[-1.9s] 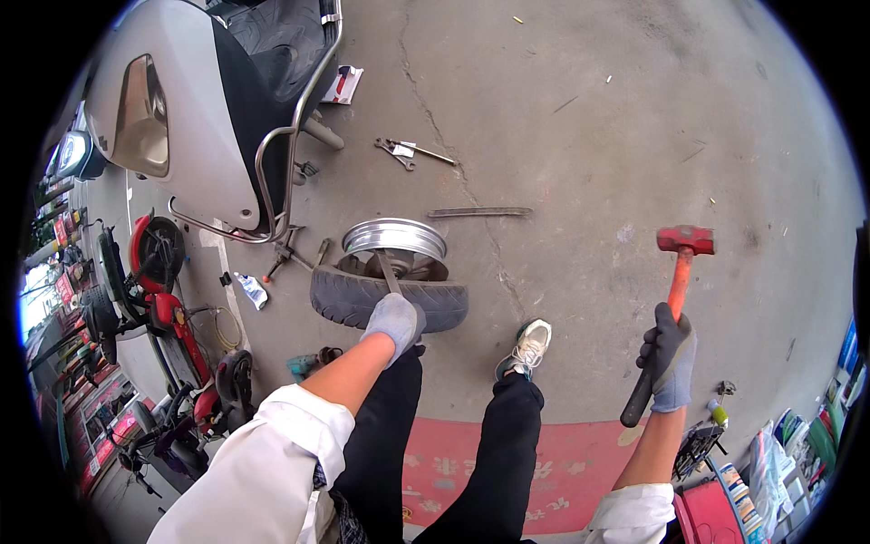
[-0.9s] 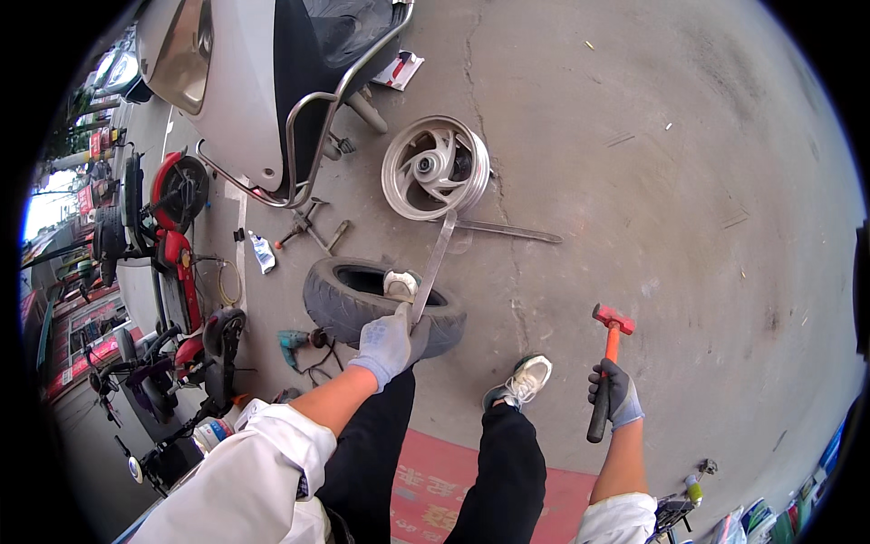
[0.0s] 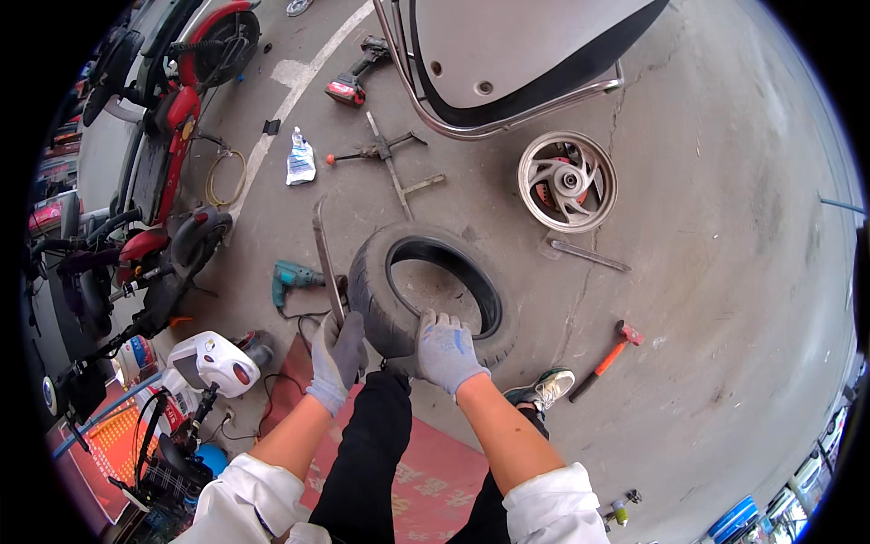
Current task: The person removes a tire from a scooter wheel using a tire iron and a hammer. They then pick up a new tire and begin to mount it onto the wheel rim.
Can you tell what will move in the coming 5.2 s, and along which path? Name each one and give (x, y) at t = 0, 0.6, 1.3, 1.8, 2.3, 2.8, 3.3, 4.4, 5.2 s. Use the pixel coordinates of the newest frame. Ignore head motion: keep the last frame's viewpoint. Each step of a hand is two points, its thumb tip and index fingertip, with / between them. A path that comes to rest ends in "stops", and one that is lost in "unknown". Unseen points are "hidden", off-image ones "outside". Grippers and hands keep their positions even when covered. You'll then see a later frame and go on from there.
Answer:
worn gray-black tire: (431, 296) (465, 348) (619, 410) (606, 424) (526, 386) (547, 395) (481, 351) (501, 349) (614, 368)
flat steel tire iron: (328, 265) (327, 345) (480, 285) stops
left hand: (356, 314)/(357, 327) (330, 375)/(331, 386) (478, 387)/(445, 381) (524, 432)/(510, 396) (484, 353)/(462, 304) (481, 479)/(487, 425) (475, 383)/(473, 311) (485, 448)/(473, 388) (483, 383)/(460, 387)
right hand: (397, 361)/(432, 314) (511, 343)/(512, 355) (680, 476)/(677, 448) outside (493, 433)/(477, 424) (566, 401)/(586, 365) (482, 415)/(478, 398) (572, 351)/(598, 324) (495, 442)/(479, 411)

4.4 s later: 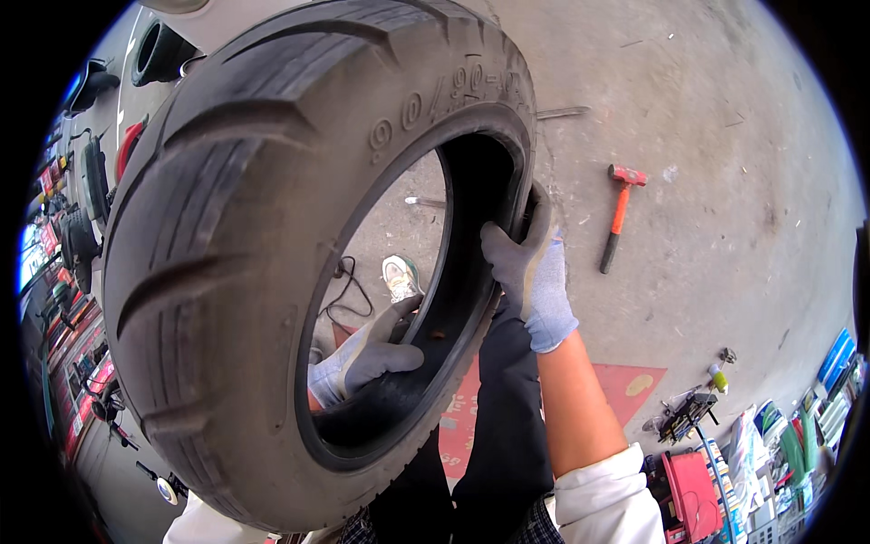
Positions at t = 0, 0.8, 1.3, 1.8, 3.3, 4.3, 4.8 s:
worn gray-black tire: (319, 265) (510, 229) (564, 293) (580, 249) (675, 116) stops
silver wheel rim: (459, 65) (459, 65) (459, 65) (459, 65) (458, 56) (469, 163) (473, 173)
left hand: (422, 360)/(423, 303) (374, 297)/(392, 308) (468, 363)/(454, 279) (536, 396)/(498, 259) (389, 155)/(387, 155) (484, 167)/(476, 157) (478, 194)/(470, 177)
right hand: (495, 225)/(523, 184) (447, 350)/(423, 323) (604, 276)/(545, 236) (659, 287)/(607, 238) (454, 75)/(465, 72) (488, 193)/(499, 194) (515, 139)/(523, 154)

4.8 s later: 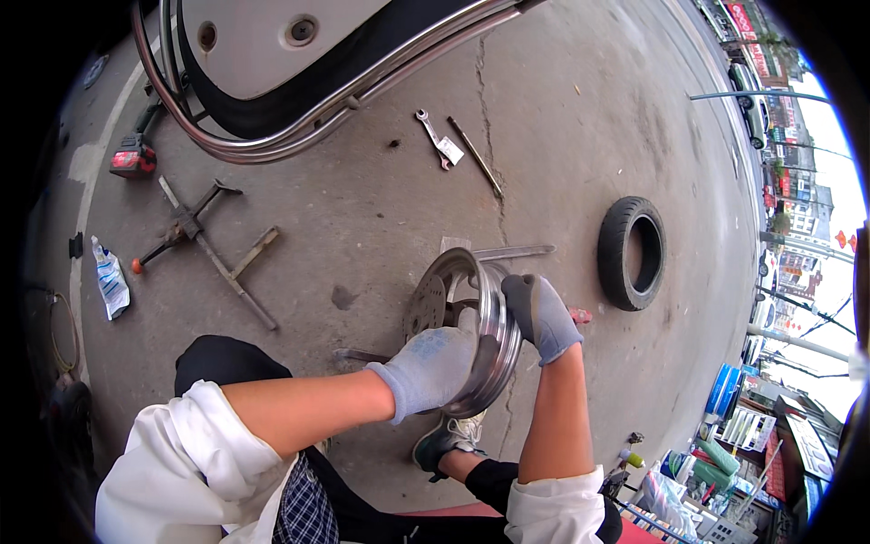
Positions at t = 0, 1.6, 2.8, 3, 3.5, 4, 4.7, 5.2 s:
silver wheel rim: (462, 330) (479, 324) (468, 347) (457, 330) (452, 365) (436, 345) (458, 338) (427, 321)
left hand: (481, 363)/(457, 335) (451, 302)/(430, 295) (465, 339)/(436, 326) (451, 296)/(428, 289) (455, 337)/(433, 319) (448, 306)/(426, 297) (430, 258)/(397, 276) (416, 259)/(400, 289)
right hand: (508, 285)/(508, 303) (456, 340)/(458, 348) (485, 336)/(486, 343) (439, 354)/(455, 355) (469, 355)/(471, 363) (474, 321)/(475, 327) (489, 327)/(485, 343) (405, 342)/(407, 339)

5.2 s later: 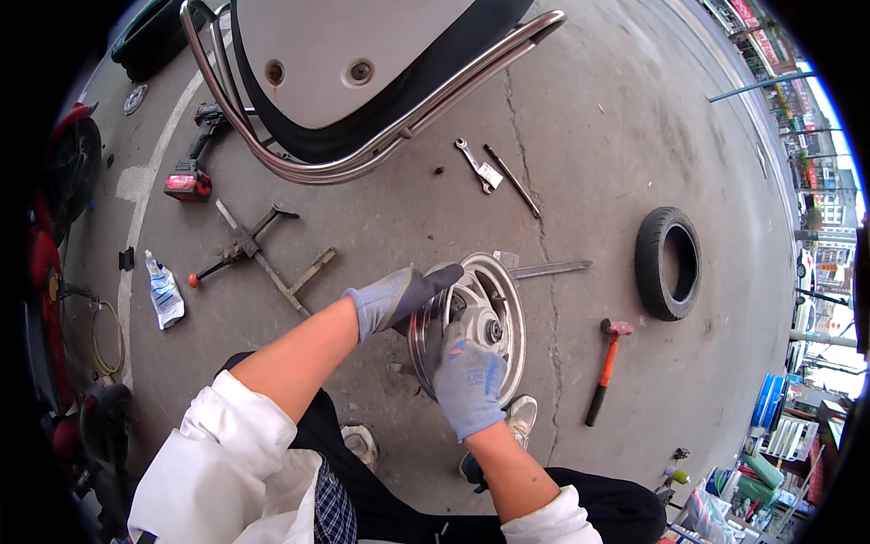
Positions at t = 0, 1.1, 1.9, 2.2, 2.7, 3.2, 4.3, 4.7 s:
silver wheel rim: (469, 330) (436, 334) stops
left hand: (456, 272)/(443, 302) (215, 540)/(223, 541) unknown
right hand: (449, 350)/(451, 347) (668, 343)/(660, 360) (284, 28)/(335, 51) (143, 62)/(173, 56) (155, 49)/(170, 27) (152, 54)/(157, 41) unknown

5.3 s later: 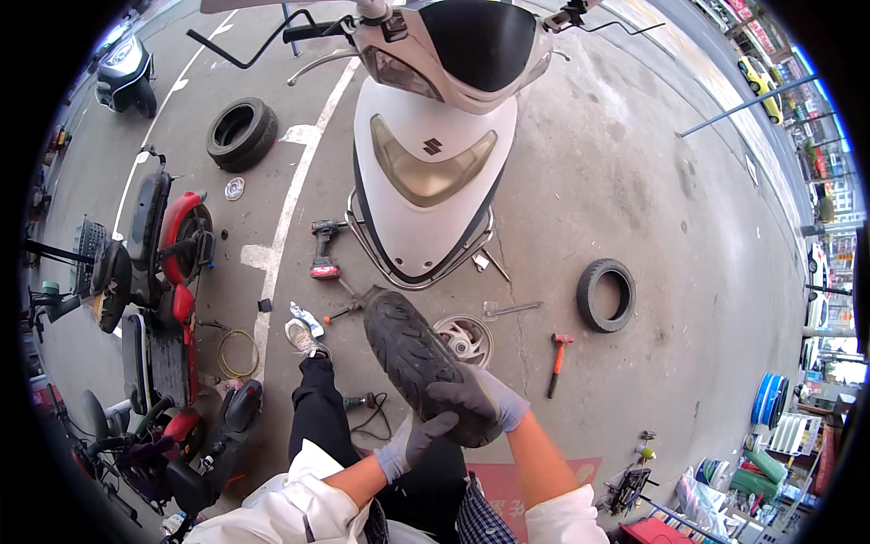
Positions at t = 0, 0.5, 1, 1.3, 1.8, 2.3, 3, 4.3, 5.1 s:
silver wheel rim: (462, 343) (462, 343) (462, 343) (467, 348) (452, 343) (457, 326) (437, 316) stops
dusty black deep-tread tire: (424, 364) (612, 386) (600, 362) (574, 336) (569, 344) (573, 342) (577, 343) (556, 330) (566, 339)
left hand: (459, 415)/(456, 385) (462, 402)/(455, 399) (463, 385)/(455, 382) (484, 376)/(476, 363) (475, 368)/(472, 364) (473, 321)/(469, 327) (445, 298)/(445, 306) (441, 308)/(442, 299) (438, 299)/(438, 300)
right hand: (441, 385)/(438, 380) (617, 404)/(610, 396) (629, 374)/(622, 364) (611, 339)/(598, 330) (585, 338)/(602, 335) (617, 342)/(614, 339) (629, 340)/(619, 339) (599, 328)/(602, 326) (621, 333)/(611, 326)

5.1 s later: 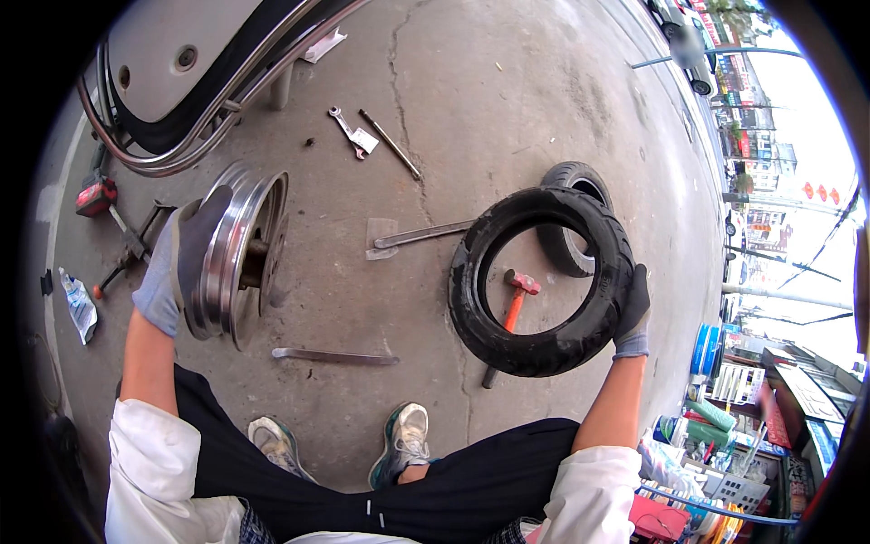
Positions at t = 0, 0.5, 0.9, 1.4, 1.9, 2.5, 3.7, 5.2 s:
silver wheel rim: (239, 256) (237, 254) (235, 255) (238, 254) (246, 249) (235, 250) (199, 268) (193, 252)
dusty black deep-tread tire: (541, 282) (543, 283) (544, 284) (545, 284) (545, 286) (551, 277) (452, 245) (495, 232)
left hand: (226, 203)/(235, 210) (235, 217)/(239, 207) (224, 188)/(232, 204) (230, 209)/(241, 206) (223, 213)/(230, 198) (212, 200)/(227, 200) (157, 196)/(168, 211) (144, 201)/(152, 214)
right hand: (641, 265)/(615, 254) (643, 276)/(621, 263) (645, 275)/(621, 264) (647, 276)/(622, 264) (640, 270)/(614, 260) (630, 238)/(604, 229) (410, 229)/(378, 217) (484, 211)/(468, 191)

